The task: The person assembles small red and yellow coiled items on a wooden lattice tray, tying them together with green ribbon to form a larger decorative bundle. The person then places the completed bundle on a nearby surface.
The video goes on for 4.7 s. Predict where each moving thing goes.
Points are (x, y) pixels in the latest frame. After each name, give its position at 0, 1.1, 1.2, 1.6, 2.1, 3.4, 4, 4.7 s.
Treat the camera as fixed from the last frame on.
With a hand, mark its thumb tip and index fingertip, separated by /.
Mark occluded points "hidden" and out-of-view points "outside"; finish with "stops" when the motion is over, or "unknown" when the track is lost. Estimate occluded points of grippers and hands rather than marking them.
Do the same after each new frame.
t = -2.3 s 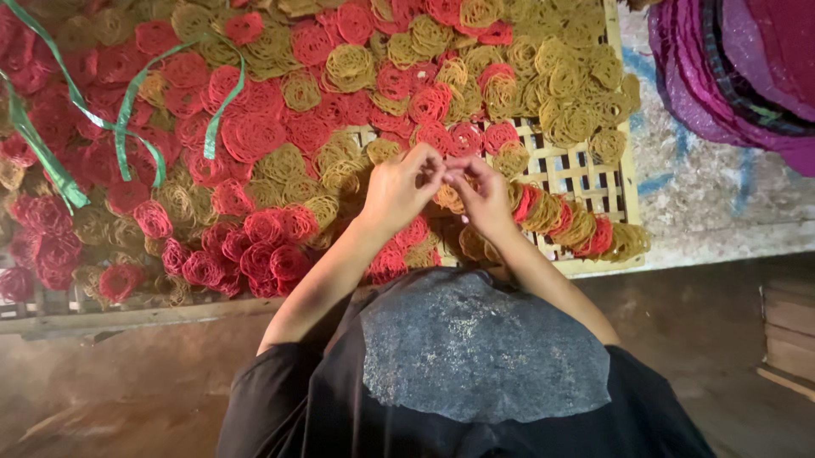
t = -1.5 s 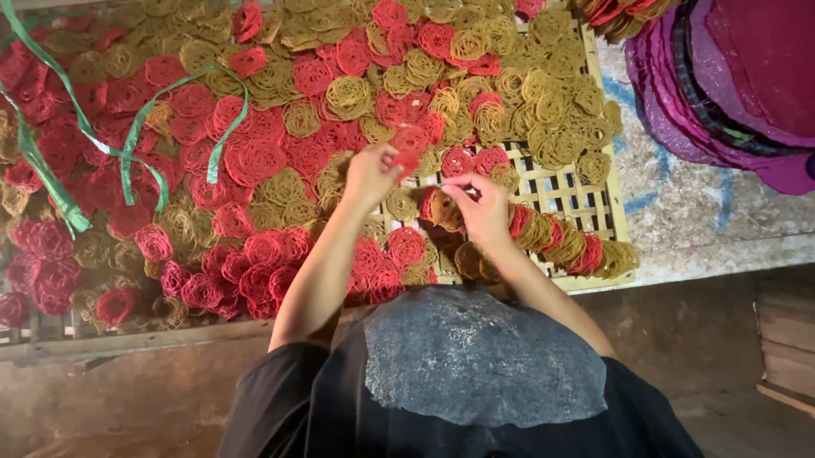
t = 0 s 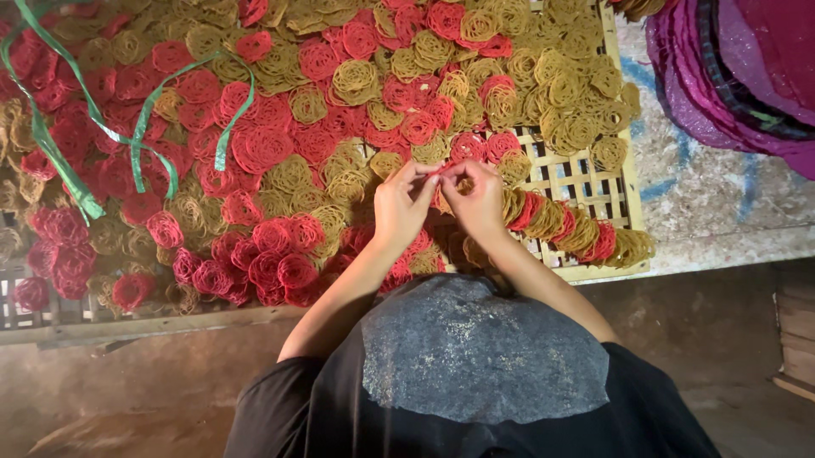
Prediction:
small red coil: (441, 169) (440, 175) (440, 175) (427, 172) (440, 174) (446, 191) (439, 192) hidden
small red coil: (419, 127) (419, 127) (419, 127) (419, 127) (419, 127) (421, 129) (437, 155) (450, 178)
left hand: (434, 178)/(433, 169) (438, 182)/(438, 173) (440, 182)/(439, 173) (422, 180)/(420, 164) (439, 192)/(438, 172) (428, 155)/(428, 122) (424, 165)/(423, 153) (439, 177)/(443, 169)
right hand: (443, 178)/(448, 177) (452, 182)/(449, 180) (452, 182)/(451, 179) (453, 179)/(452, 175) (448, 175)/(452, 172) (462, 175)/(460, 174) (445, 172)/(450, 169) (458, 178)/(462, 149)

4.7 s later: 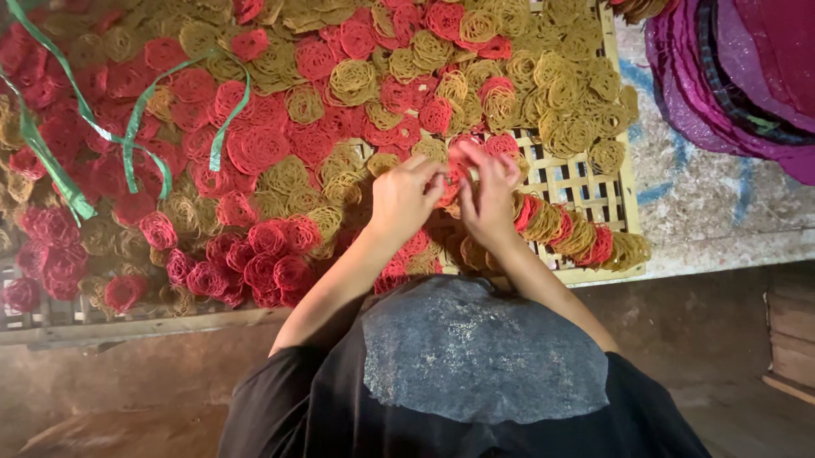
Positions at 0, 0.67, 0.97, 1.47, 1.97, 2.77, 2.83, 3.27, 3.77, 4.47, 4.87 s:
red and yellow coil bundle on green ribbon: (541, 221) (541, 224) (541, 218) (540, 220) (563, 221) (537, 221) (536, 219) (526, 212) (494, 198) (483, 190) (489, 193)
small red coil: (404, 132) (408, 130) (425, 147) (446, 164) hidden hidden hidden hidden hidden hidden hidden
left hand: (440, 177)/(444, 169) (407, 136)/(411, 124) (413, 148)/(413, 141) (425, 176)/(435, 166) (447, 180)/(451, 172) (424, 169)/(435, 167) (421, 167)/(431, 165) (407, 160)/(417, 155) (362, 161)/(373, 157) stops
right hand: (459, 179)/(463, 149) (459, 178)/(454, 172) (449, 169)/(447, 162) (443, 174)/(450, 153) (455, 189)/(457, 176) (656, 277)/(658, 264) (649, 272)/(652, 263) (630, 261)/(637, 258) (629, 216)/(626, 219) (574, 222)/(586, 202) (594, 211)/(594, 209)

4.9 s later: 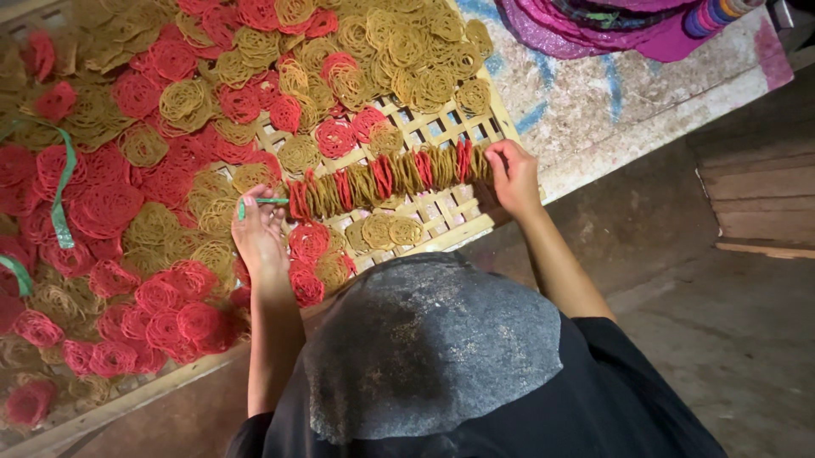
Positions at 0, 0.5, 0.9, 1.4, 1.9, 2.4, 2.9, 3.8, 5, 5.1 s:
red and yellow coil bundle on green ribbon: (388, 176) (397, 178) (394, 175) (383, 163) (371, 163) (375, 176) (377, 165) (374, 145) (414, 175) (418, 173)
left hand: (246, 198)/(259, 191) (248, 197)/(263, 186) (253, 197)/(259, 182) (240, 198)/(245, 185) (325, 140)/(342, 135) (389, 136)/(398, 136) (392, 136)/(396, 120) (229, 161)/(232, 152) (420, 149)/(425, 140) (421, 146)/(426, 135)
right hand: (492, 153)/(491, 151) (521, 162)/(525, 139) (519, 146)/(518, 137) (533, 89)/(529, 87) (438, 102)/(431, 97) (406, 134)/(399, 111) (418, 114)/(422, 111) (503, 108)/(499, 109) (437, 150)/(436, 138) (439, 144)/(441, 137)

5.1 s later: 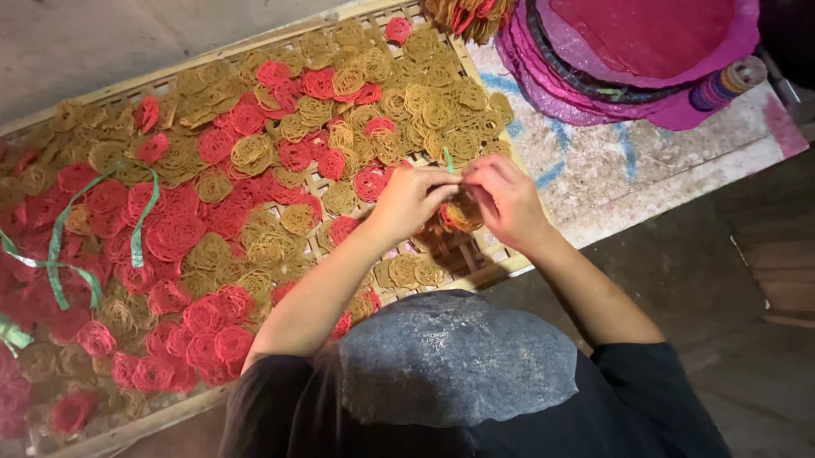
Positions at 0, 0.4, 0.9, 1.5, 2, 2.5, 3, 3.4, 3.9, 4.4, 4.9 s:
red and yellow coil bundle on green ribbon: (448, 211) (447, 217) (423, 216) (429, 208) (401, 200) (416, 206) (421, 209) (432, 229) (418, 231) (425, 225) (427, 220)
left hand: (452, 189)/(456, 180) (449, 211)/(471, 194) (433, 202)/(435, 204) (436, 180)/(443, 175) (381, 176)/(381, 165) (381, 182)/(385, 176) (376, 187)/(381, 186) (448, 210)/(453, 208) (442, 202)/(447, 196) (437, 202)/(443, 192) (437, 201)/(437, 194)
right hand: (468, 186)/(469, 180) (468, 177)/(469, 176) (447, 211)/(445, 186) (454, 203)/(445, 190) (425, 229)/(421, 224) (455, 204)/(454, 197) (472, 197)/(469, 199) (457, 189)/(454, 186) (453, 203)/(444, 192) (452, 202)/(452, 198) (451, 191)/(456, 182)

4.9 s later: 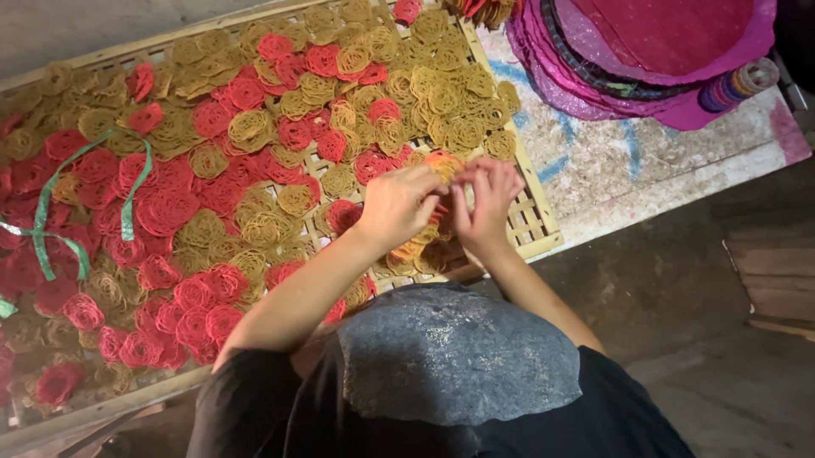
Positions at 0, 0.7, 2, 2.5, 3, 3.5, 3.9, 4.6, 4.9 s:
red and yellow coil bundle on green ribbon: (427, 216) (433, 223) (408, 218) (420, 195) (419, 185) (478, 124) outside outside outside
left hand: (438, 198)/(440, 191) (433, 195)/(439, 190) (369, 175)/(414, 186) (346, 158)/(396, 161) (350, 158)/(396, 160) (457, 88)/(460, 79) (347, 87)/(349, 68) (287, 194)/(280, 182) (311, 175)/(305, 163)
right hand: (452, 189)/(459, 180) (447, 197)/(452, 190) (415, 216)/(428, 191) (460, 198)/(476, 153) (504, 200)/(468, 175) (512, 130)/(487, 108) outside outside outside

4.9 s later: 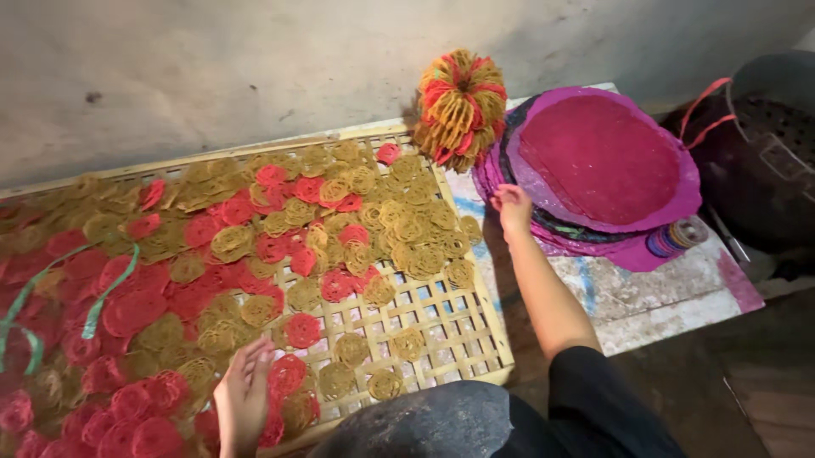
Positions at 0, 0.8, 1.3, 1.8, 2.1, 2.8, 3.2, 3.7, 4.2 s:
red and yellow coil bundle on green ribbon: (462, 94) (499, 95) (495, 102) (599, 211) (589, 246) (612, 262) (704, 246) (684, 314) (702, 319)
red and yellow coil wreath: (456, 132) (501, 117) (500, 124) (584, 239) (576, 276) (565, 286) (568, 277) (574, 281) (595, 263)
red and yellow coil wreath: (455, 155) (498, 145) (497, 151) (569, 264) (565, 311) stops
left hand: (265, 356)/(265, 341) (447, 103)/(477, 113) (449, 96)/(483, 105) (541, 180)/(564, 209) (545, 203)/(560, 226) (542, 229)/(544, 233) (505, 235)/(513, 247) (553, 326)/(579, 292) (607, 224)/(624, 248)
right hand: (503, 183)/(499, 181) (574, 69)/(539, 80) (549, 87)/(523, 97) (665, 226)/(627, 215) (642, 296)/(632, 289) (580, 290)/(626, 233) outside/(731, 206) (670, 282)/(728, 276) (619, 281)/(686, 237)

